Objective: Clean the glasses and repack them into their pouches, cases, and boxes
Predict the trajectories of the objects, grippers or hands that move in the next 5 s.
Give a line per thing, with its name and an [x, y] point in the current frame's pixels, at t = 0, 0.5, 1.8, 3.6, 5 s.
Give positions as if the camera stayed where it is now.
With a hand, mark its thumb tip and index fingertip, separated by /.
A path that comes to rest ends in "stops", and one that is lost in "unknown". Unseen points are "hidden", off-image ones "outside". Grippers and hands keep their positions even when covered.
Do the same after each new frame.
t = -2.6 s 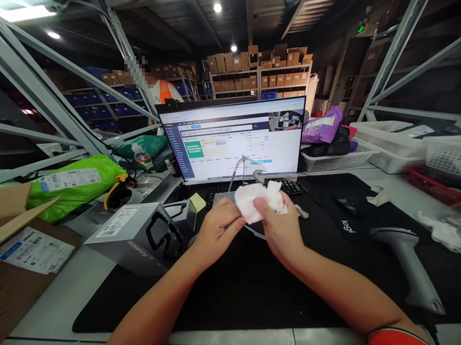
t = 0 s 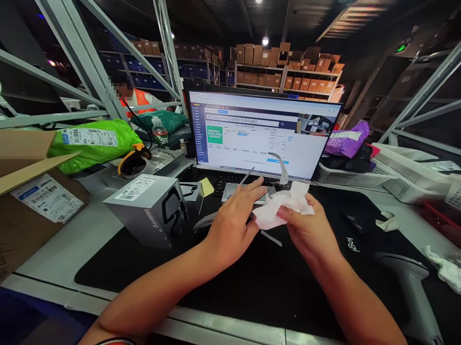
clear-framed glasses: [265, 199] [263, 195] [250, 194] [259, 210] [263, 216]
white cleaning tissue: [282, 205] [271, 209] [267, 196] [336, 173] [273, 215]
left hand: [259, 214]/[271, 190] [258, 210]/[259, 181] [246, 200]/[249, 174] [239, 215]/[263, 194] [265, 219]/[264, 208]
right hand: [277, 206]/[284, 193] [260, 211]/[271, 204] [289, 206]/[280, 213] [334, 174]/[342, 167] [265, 223]/[262, 220]

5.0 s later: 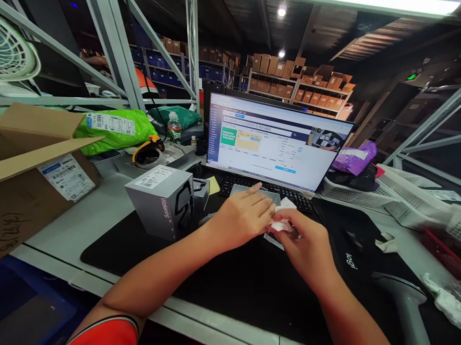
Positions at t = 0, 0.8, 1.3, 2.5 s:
clear-framed glasses: [274, 218] [276, 215] [266, 211] [278, 203]
white cleaning tissue: [283, 218] [295, 205] [284, 214] [288, 217]
left hand: [275, 221]/[274, 211] [262, 206]/[278, 185] [270, 218]/[268, 200] [276, 218]/[281, 211]
right hand: [275, 225]/[272, 222] [288, 210]/[292, 205] [272, 220]/[281, 218] [276, 218]/[298, 213]

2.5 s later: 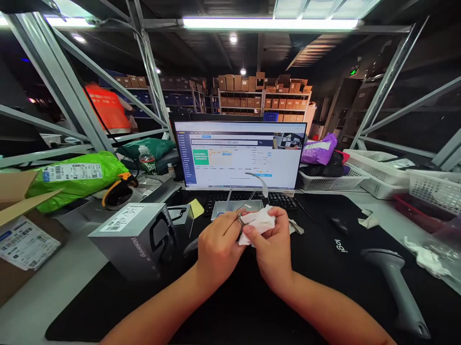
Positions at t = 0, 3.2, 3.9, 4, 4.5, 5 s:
clear-framed glasses: [246, 213] [225, 186] [197, 194] [194, 193] [194, 193] [202, 196]
translucent temple sleeve: [265, 248] [265, 248] [255, 239] [253, 237] [276, 194] [277, 200]
left hand: [248, 228]/[250, 219] [224, 193]/[219, 186] [200, 193]/[202, 189] [195, 189]/[198, 186] [188, 180]/[196, 184] [193, 182]/[200, 188]
right hand: [244, 228]/[267, 217] [433, 164]/[448, 169] [248, 248]/[243, 246] [253, 241]/[249, 244] [280, 192]/[281, 194] [285, 195]/[281, 197]

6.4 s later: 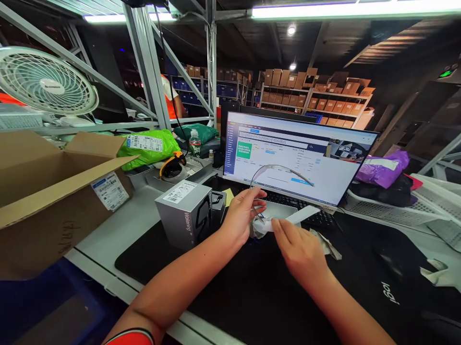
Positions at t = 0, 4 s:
left hand: [263, 186]/[263, 194] [255, 296]/[247, 288]

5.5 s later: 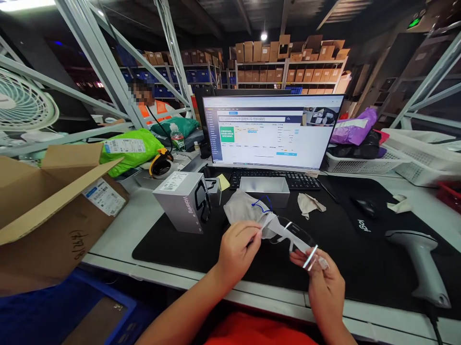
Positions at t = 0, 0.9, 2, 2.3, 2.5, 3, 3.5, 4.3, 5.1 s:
clear-framed glasses: [290, 241] [275, 242] [269, 242] [267, 239] [275, 238] [267, 241] [256, 236] [246, 222] [246, 226]
translucent temple sleeve: [290, 236] [275, 229] [266, 235] [265, 236] hidden hidden hidden hidden hidden
light grey cloth pouch: [246, 211] [243, 230] [243, 214] [243, 214] [243, 219] [238, 221] [230, 223] [223, 218] [228, 221]
left hand: [258, 232]/[264, 236] [258, 219]/[255, 213] [250, 235]/[244, 245] [244, 227]/[243, 242] [257, 238]/[255, 251] [247, 248]/[249, 260] [230, 248]/[235, 258] [229, 233]/[234, 247] [230, 243]/[236, 255]
right hand: [312, 254]/[304, 252] [292, 247]/[279, 239] [278, 252]/[270, 243] [279, 259]/[268, 246] [286, 253]/[275, 243] [277, 246]/[267, 238] [266, 237]/[257, 231] [246, 225]/[245, 225] [249, 226]/[244, 223]

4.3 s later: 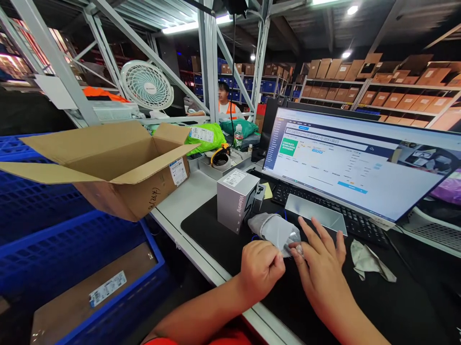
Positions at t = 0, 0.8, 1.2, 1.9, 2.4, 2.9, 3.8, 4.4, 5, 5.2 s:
light grey cloth pouch: [274, 232] [278, 237] [281, 256] [281, 220] [293, 241] [291, 238] [288, 239] [286, 242] [289, 232] [293, 227]
black case with blue zipper pulls: hidden hidden hidden hidden [302, 227] [307, 232] [306, 243] [301, 241] [286, 250] [294, 251]
left hand: [278, 252]/[278, 268] [277, 263]/[278, 279] [286, 247]/[279, 234] [332, 266]/[327, 270] [266, 239]/[265, 237] [280, 237]/[282, 239] [289, 258]/[289, 253] [296, 251]/[299, 251] [286, 255]/[278, 251] [287, 250]/[284, 255]
right hand: [296, 251]/[291, 249] [302, 255]/[294, 248] [295, 269]/[289, 251] [314, 254]/[308, 231] [311, 259]/[300, 241] [313, 259]/[299, 244] [306, 262]/[300, 258] [303, 266]/[291, 255] [306, 251]/[300, 240] [313, 249]/[307, 242]

